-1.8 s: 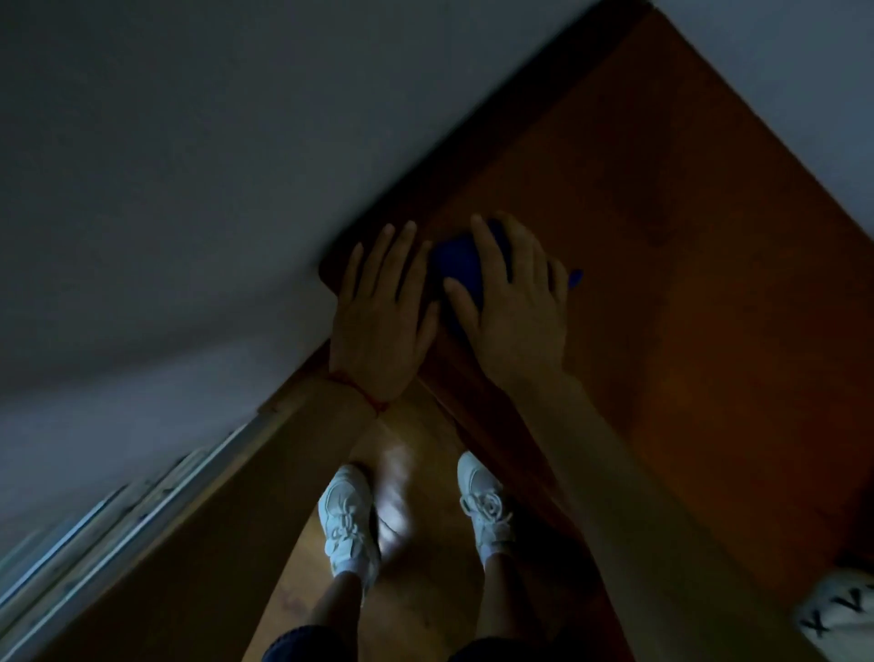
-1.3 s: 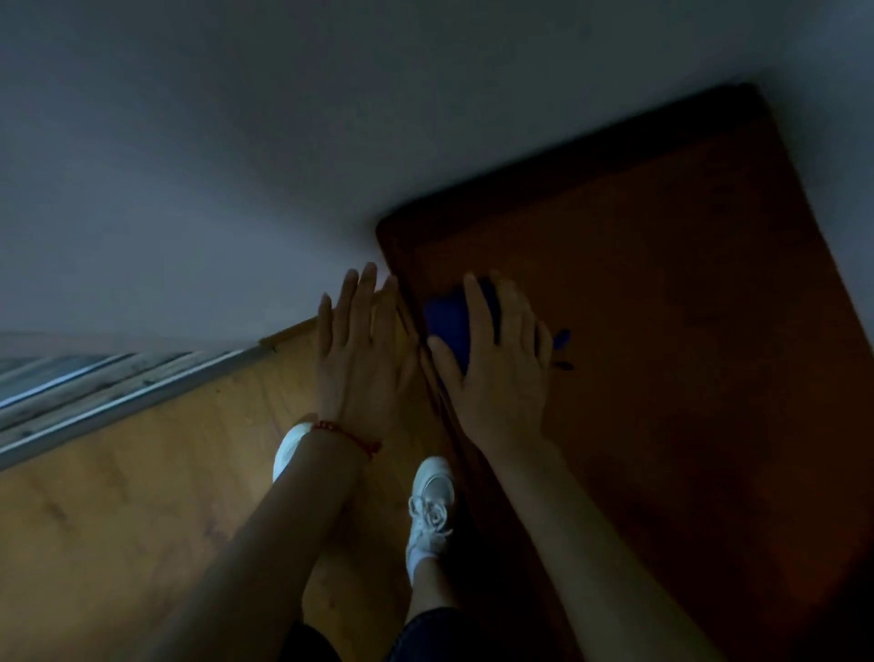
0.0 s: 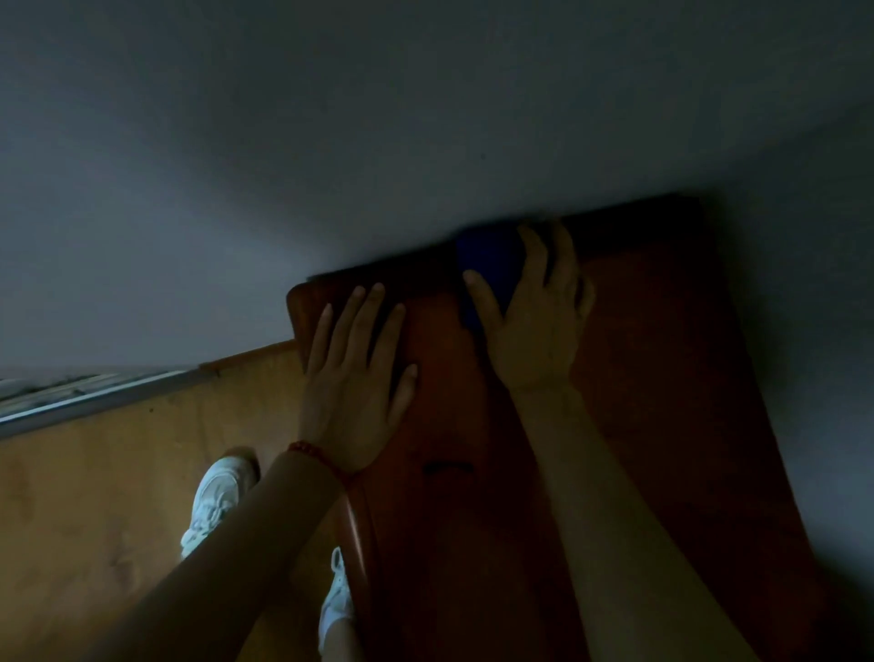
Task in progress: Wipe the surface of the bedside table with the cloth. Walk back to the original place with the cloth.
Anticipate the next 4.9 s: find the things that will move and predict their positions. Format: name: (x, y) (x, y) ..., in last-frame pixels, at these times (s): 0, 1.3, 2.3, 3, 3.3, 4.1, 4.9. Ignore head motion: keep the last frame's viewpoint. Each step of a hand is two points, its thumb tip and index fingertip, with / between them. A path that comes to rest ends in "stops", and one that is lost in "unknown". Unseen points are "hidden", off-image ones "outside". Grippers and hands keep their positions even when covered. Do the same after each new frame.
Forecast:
blue cloth: (500, 265) (640, 240) (648, 244) (751, 462) outside hidden hidden
left hand: (412, 353)/(389, 302) (474, 337)/(454, 282) (469, 349)/(452, 295) (510, 394)/(507, 333) (715, 613)/(639, 452) unknown
right hand: (469, 268)/(522, 222) (614, 245)/(655, 201) (621, 230)/(680, 236) (743, 436)/(776, 447) outside unknown

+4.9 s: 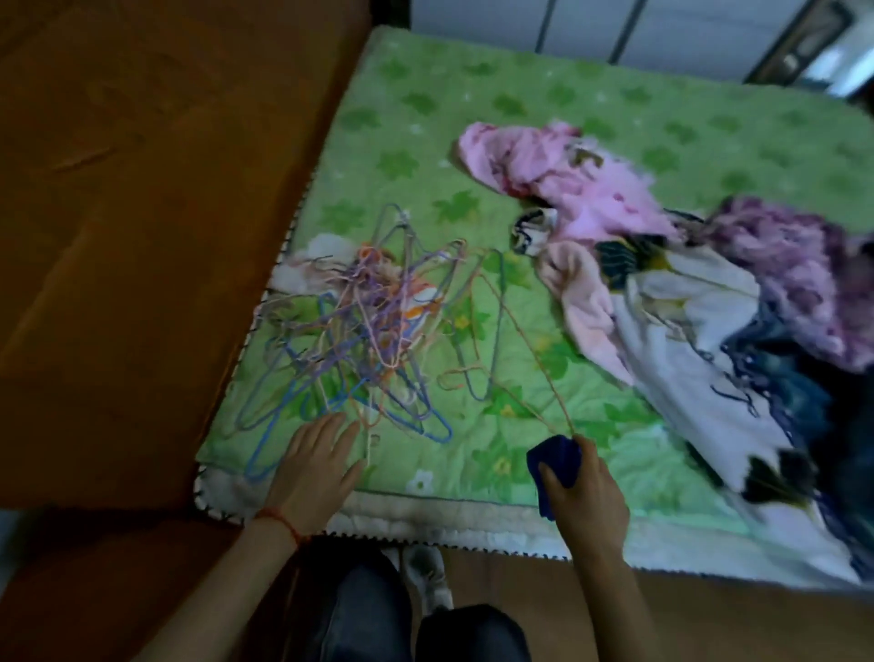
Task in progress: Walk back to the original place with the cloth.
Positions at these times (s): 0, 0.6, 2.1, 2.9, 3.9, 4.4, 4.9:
blue cloth: (554, 470) outside outside outside outside outside outside
left hand: (363, 440)/(346, 430) (590, 479)/(550, 452) outside outside outside outside outside
right hand: (541, 463)/(571, 435) outside outside outside outside outside outside

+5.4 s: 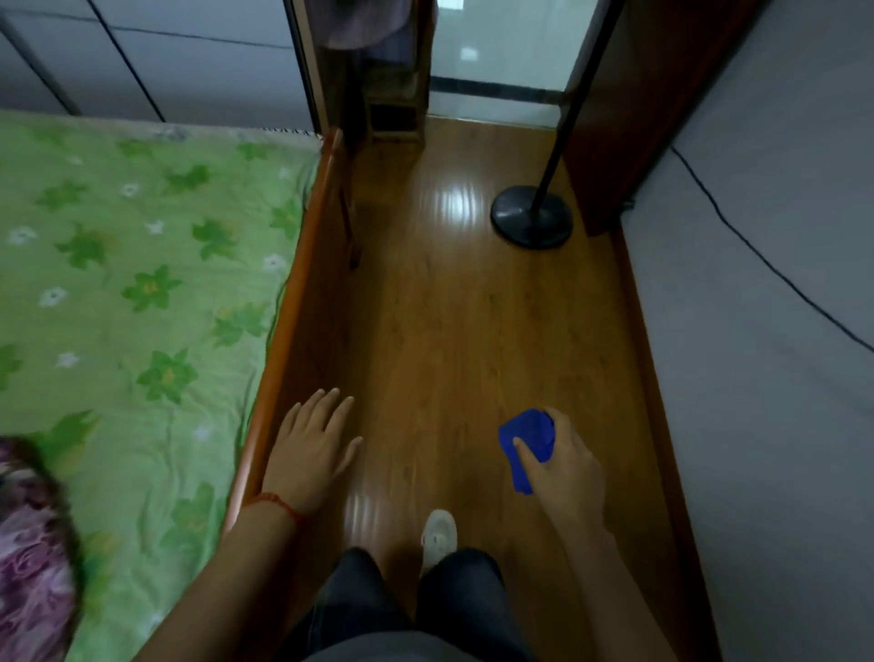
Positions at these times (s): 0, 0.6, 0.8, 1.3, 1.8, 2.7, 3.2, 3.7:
blue cloth: (527, 444) (473, 212) (458, 153) (454, 54) outside outside outside (342, 25)
left hand: (358, 437)/(341, 417) (360, 198)/(347, 215) (357, 133)/(345, 156) (374, 58)/(359, 73) outside/(344, 8) outside outside outside/(314, 11)
right hand: (517, 433)/(545, 402) (466, 200)/(488, 187) (453, 141)/(471, 142) (449, 45)/(463, 39) outside outside outside (339, 18)/(339, 20)

